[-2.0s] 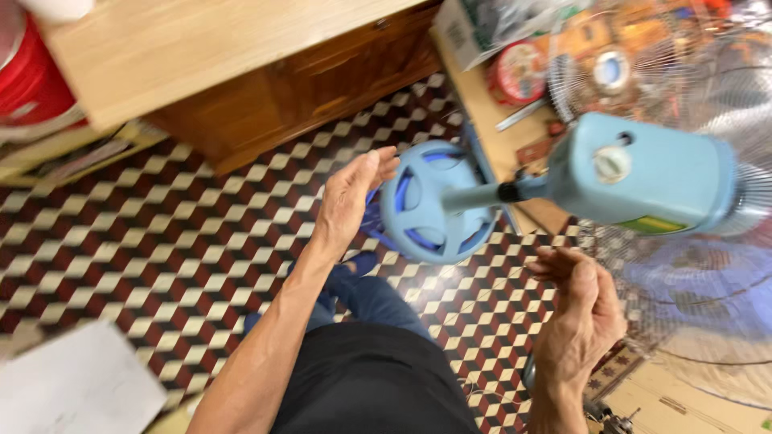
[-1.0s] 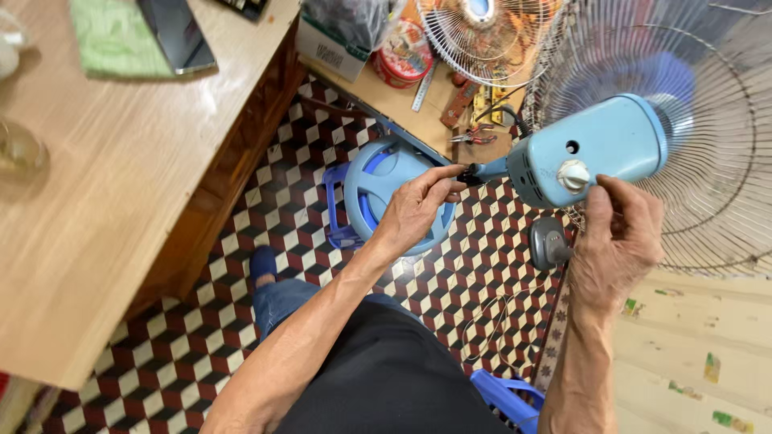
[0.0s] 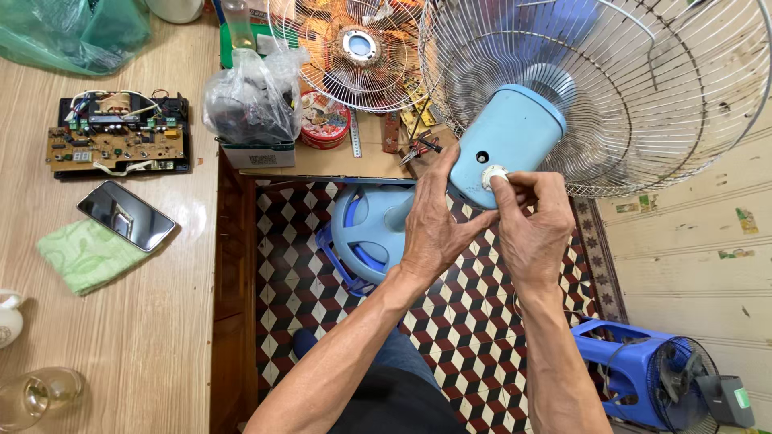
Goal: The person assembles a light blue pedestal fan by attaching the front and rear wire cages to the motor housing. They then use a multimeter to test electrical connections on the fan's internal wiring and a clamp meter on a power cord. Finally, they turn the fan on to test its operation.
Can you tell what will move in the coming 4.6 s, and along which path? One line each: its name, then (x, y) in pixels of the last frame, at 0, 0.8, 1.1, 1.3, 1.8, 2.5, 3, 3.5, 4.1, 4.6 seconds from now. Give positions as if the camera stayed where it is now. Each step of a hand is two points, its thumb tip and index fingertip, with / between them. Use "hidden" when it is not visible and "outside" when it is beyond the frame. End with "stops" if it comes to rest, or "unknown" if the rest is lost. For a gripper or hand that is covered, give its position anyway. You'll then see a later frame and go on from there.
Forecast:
light blue pedestal fan: (509, 145) (500, 137) (504, 153) (490, 160) (484, 194) (484, 194) (484, 194) (484, 194) (484, 194) (501, 194)
left hand: (498, 217)/(451, 145) (508, 190)/(480, 161) (514, 197)/(490, 180) (511, 185)/(491, 179) (556, 268)/(563, 266) (513, 304)/(513, 300) (536, 152)/(524, 158) (532, 120)/(518, 131) (629, 288)/(609, 301) (537, 225)/(506, 240)
right hand: (495, 180)/(509, 179) (535, 204)/(530, 195) (519, 284)/(508, 279) (575, 283)/(562, 279) (671, 120)/(623, 121) (514, 78)/(493, 106) (504, 139)/(492, 152) (491, 137)/(481, 149) (443, 111)/(446, 118) (440, 108)/(443, 126)

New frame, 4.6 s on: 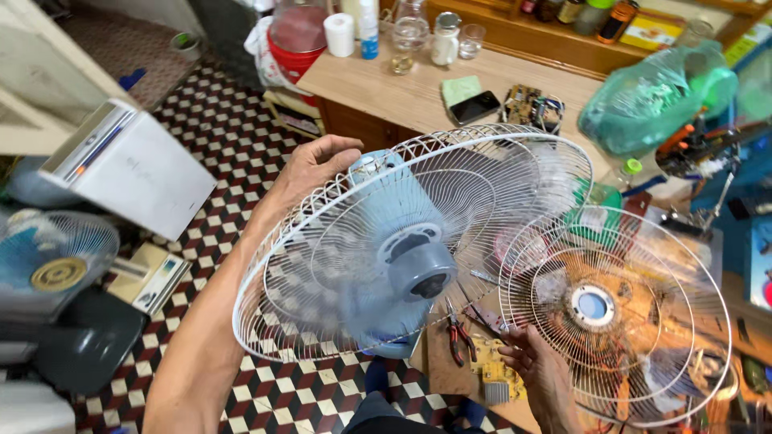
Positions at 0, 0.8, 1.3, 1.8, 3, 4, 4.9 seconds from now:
light blue pedestal fan: (396, 215) (390, 205) (405, 201) (405, 201) (405, 201) (385, 205) (418, 208)
left hand: (355, 156)/(360, 148) (363, 147)/(375, 147) (288, 274)/(296, 269) (398, 378)/(402, 371) (276, 351)/(299, 337) (361, 149)/(366, 153) (315, 318)/(315, 323)
right hand: (535, 329)/(514, 334) (522, 352)/(498, 353) (511, 329)/(490, 336) (501, 341)/(487, 354) (471, 365)/(465, 387) (446, 389)/(430, 392) (512, 420)/(493, 416)

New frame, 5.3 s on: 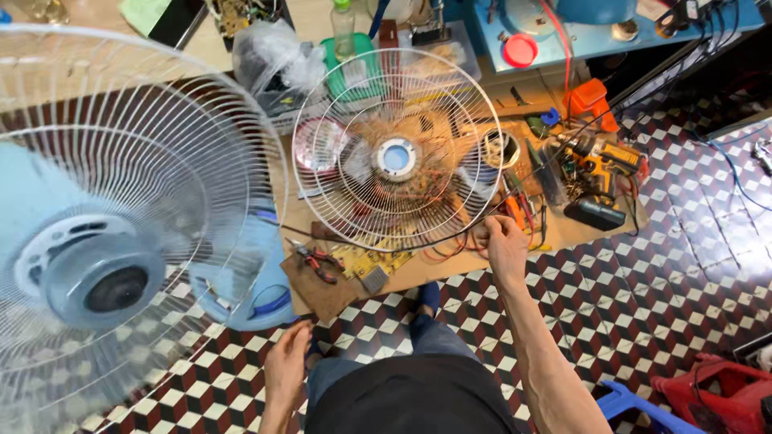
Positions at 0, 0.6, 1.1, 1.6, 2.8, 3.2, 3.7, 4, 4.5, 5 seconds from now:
white wire front fan cage with blue hub: (396, 157) (389, 153) (429, 160) (436, 151) (447, 99) stops
left hand: (303, 330)/(307, 323) (350, 231)/(343, 230) (363, 245)/(364, 238) (374, 232)/(375, 218) (721, 213)/(706, 213) outside outside outside outside outside
right hand: (488, 216)/(483, 216) (471, 187)/(466, 187) (510, 234)/(507, 224) (553, 267)/(559, 253) outside outside outside outside outside outside

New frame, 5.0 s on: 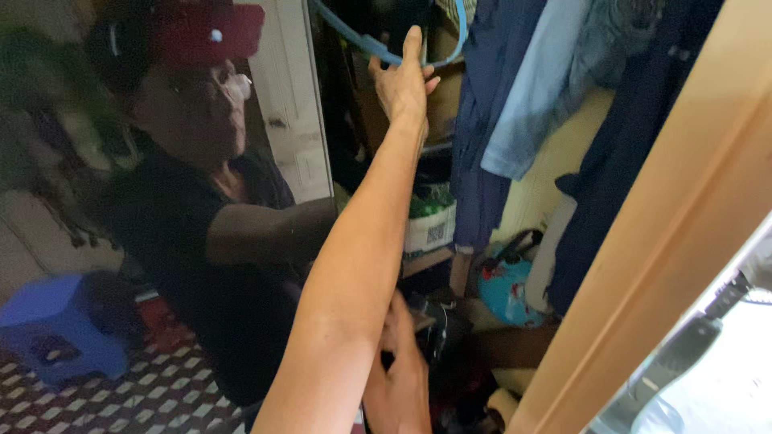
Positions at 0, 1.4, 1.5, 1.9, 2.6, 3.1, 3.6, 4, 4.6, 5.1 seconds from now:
light blue plastic rim ring: (392, 18) (516, 325) (471, 381) outside hidden hidden outside outside outside outside
left hand: (415, 37)/(378, 51) (456, 401)/(431, 359) outside/(384, 406) outside unknown
right hand: (357, 333)/(386, 281) outside outside outside outside outside outside outside outside outside

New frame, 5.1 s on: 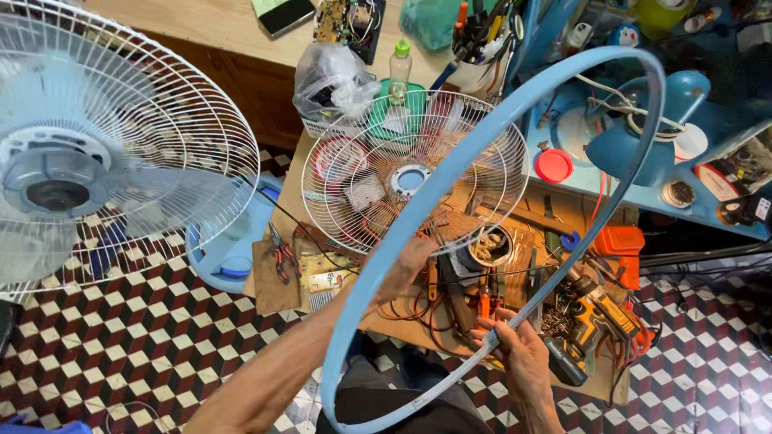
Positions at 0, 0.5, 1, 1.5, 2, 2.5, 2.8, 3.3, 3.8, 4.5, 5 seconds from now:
white wire front fan cage with blue hub: (411, 178) (418, 211) (397, 235) (417, 259) (459, 297) (461, 275) (434, 253) (431, 265) (436, 275) stops
light blue plastic rim ring: (492, 241) (447, 230) (423, 247) (405, 264) (453, 307) (462, 285) (432, 260) (436, 259) (444, 265) (448, 257) (448, 258)
left hand: (415, 261)/(427, 247) (334, 198)/(336, 178) (285, 229)/(289, 218) (274, 247)/(287, 239) (344, 256)/(360, 245) (363, 233)/(369, 236) (340, 210)/(344, 213) (343, 230)/(345, 234) (373, 195)/(372, 188) (380, 189)/(381, 185) (375, 195)/(376, 191)
right hand: (502, 322)/(497, 310) (525, 347)/(522, 329) (509, 372)/(508, 359) (510, 345)/(508, 331) (545, 380)/(539, 379) (546, 361)/(543, 352) (511, 337)/(500, 332) (498, 339)/(492, 339) (487, 354)/(487, 349) (489, 346)/(495, 344) (492, 344)/(497, 340)

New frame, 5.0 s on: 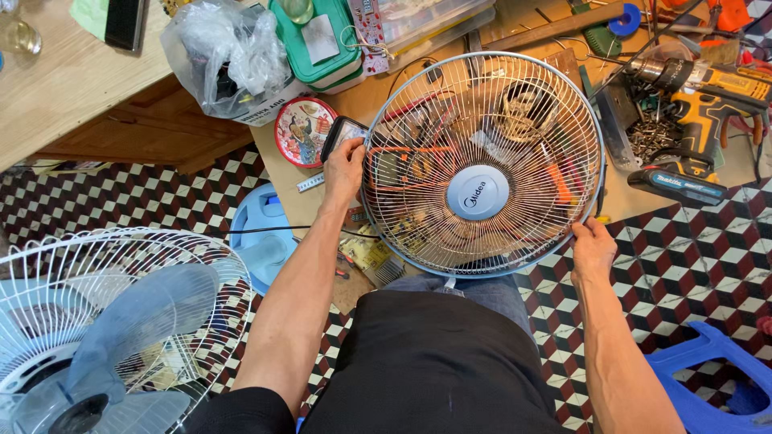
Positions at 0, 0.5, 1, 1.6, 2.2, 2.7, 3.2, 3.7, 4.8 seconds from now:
white wire front fan cage with blue hub: (479, 187) (480, 188) (479, 192) (476, 195) (535, 217) (606, 294) (596, 362) (520, 307) (469, 233)
light blue plastic rim ring: (482, 165) (484, 167) (484, 168) (474, 172) (514, 189) (609, 277) (646, 353) (536, 300) (479, 247)
left hand: (361, 147)/(360, 141) (364, 151)/(365, 144) (365, 150)/(366, 144) (359, 155)/(366, 153) (427, 200)/(443, 198) (535, 404)/(547, 379) outside outside (604, 324)/(598, 320)
right hand: (576, 225)/(579, 216) (579, 223)/(580, 214) (579, 222)/(581, 214) (585, 227)/(573, 223) (599, 232)/(568, 230) (559, 258)/(542, 243) (557, 248)/(534, 237) (523, 186)/(486, 177) (604, 275)/(605, 286)

